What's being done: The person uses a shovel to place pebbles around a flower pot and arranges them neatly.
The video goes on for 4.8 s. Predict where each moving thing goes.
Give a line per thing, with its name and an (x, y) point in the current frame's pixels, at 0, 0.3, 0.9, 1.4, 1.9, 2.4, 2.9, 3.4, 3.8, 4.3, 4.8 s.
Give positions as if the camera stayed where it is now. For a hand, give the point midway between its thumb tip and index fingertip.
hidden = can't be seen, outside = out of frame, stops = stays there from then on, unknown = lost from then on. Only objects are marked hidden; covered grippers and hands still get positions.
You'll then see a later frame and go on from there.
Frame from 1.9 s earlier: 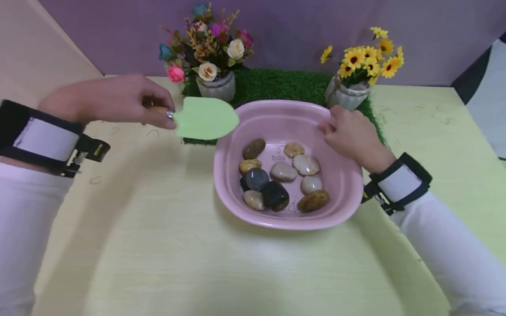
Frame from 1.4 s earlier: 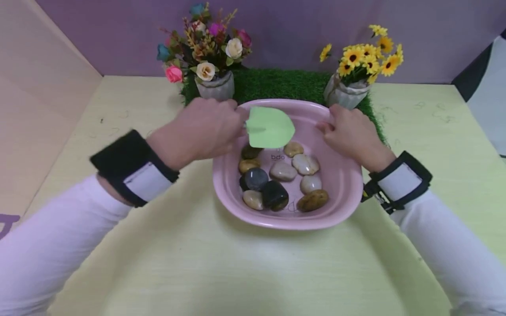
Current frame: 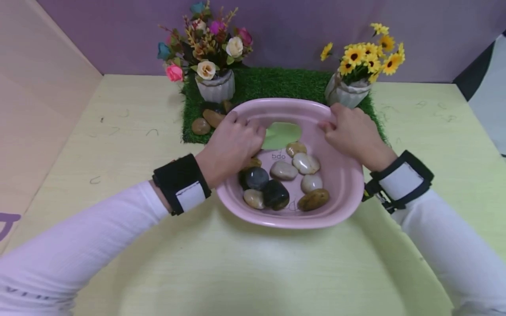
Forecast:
green shovel with wooden handle: (274, 136) (274, 136) (281, 145) (281, 143) (281, 150) (284, 156) (290, 158) (294, 173) (294, 172) (301, 173) (292, 159)
large white veined pebble: (306, 163) (306, 163) (306, 163) (306, 163) (306, 163) (310, 163) (319, 168) (317, 193) (316, 195) (313, 188) (300, 169)
round tan pebble: (296, 149) (296, 149) (303, 150) (304, 150) (305, 151) (310, 153) (318, 155) (328, 181) (330, 184) (340, 186) (330, 169)
left hand: (257, 134) (255, 130) (266, 145) (266, 141) (267, 154) (270, 157) (278, 154) (280, 167) (280, 168) (283, 169) (274, 153)

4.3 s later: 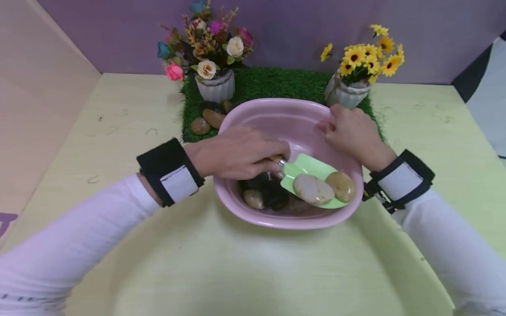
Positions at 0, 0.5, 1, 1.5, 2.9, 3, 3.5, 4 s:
green shovel with wooden handle: (301, 173) (292, 159) (285, 143) (279, 126) (245, 85) (243, 85) (240, 85) (239, 82)
large white veined pebble: (313, 189) (300, 170) (295, 153) (290, 132) (258, 88) (256, 88) (253, 86) (252, 86)
round tan pebble: (340, 186) (330, 170) (323, 148) (316, 121) (274, 74) (272, 73) (267, 73) (264, 72)
left hand: (284, 169) (275, 154) (268, 138) (261, 127) (222, 96) stops

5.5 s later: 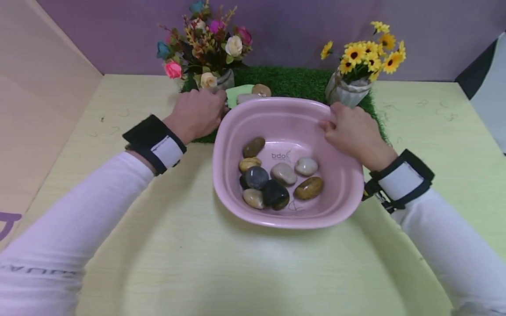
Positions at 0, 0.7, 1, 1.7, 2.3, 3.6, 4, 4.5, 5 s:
green shovel with wooden handle: (236, 95) (235, 102) (233, 103) (234, 103) (234, 102) (234, 92) (246, 82) (266, 76) (258, 105)
left hand: (224, 107) (224, 116) (222, 115) (220, 114) (222, 117) (212, 96) (226, 82) (238, 75) (231, 103)

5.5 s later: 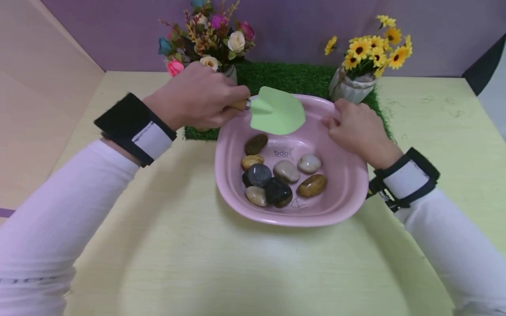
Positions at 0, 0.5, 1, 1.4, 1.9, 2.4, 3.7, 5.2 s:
green shovel with wooden handle: (267, 110) (277, 111) (279, 124) (277, 130) (268, 143) (272, 151) (284, 171) (297, 169)
gray-beige oval pebble: (286, 171) (286, 171) (286, 171) (286, 171) (293, 175) (294, 176) (298, 184) (311, 176)
oblong brown pebble: (311, 186) (311, 186) (311, 186) (311, 186) (311, 186) (311, 186) (316, 189) (334, 183)
left hand: (243, 110) (259, 100) (266, 109) (264, 116) (254, 129) (257, 139) (269, 166) (277, 164)

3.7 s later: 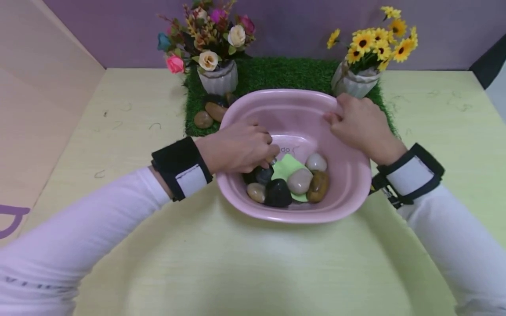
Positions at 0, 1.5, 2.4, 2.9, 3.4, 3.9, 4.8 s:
green shovel with wooden handle: (285, 168) (298, 166) (301, 167) (298, 168) (292, 170) (294, 164) (276, 116)
gray-beige oval pebble: (300, 181) (312, 172) (311, 175) (306, 179) (300, 180) (301, 171) (284, 120)
oblong brown pebble: (318, 186) (337, 180) (334, 183) (328, 191) (320, 192) (324, 181) (310, 122)
left hand: (271, 163) (278, 161) (283, 161) (282, 165) (270, 166) (270, 160) (248, 121)

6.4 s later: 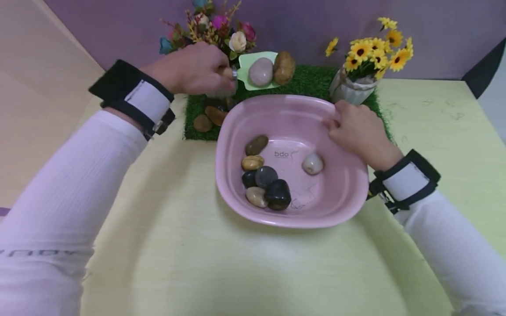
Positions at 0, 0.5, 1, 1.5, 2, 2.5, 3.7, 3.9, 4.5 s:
green shovel with wooden handle: (251, 71) (252, 70) (253, 76) (253, 79) (252, 87) (253, 90) (252, 95) stops
gray-beige oval pebble: (261, 72) (262, 70) (265, 77) (262, 80) (262, 89) (264, 93) hidden hidden hidden
oblong brown pebble: (284, 68) (283, 66) (284, 75) (281, 77) (281, 87) (283, 91) hidden hidden hidden
left hand: (226, 85) (226, 82) (232, 88) (233, 92) (234, 99) (236, 104) (238, 105) stops

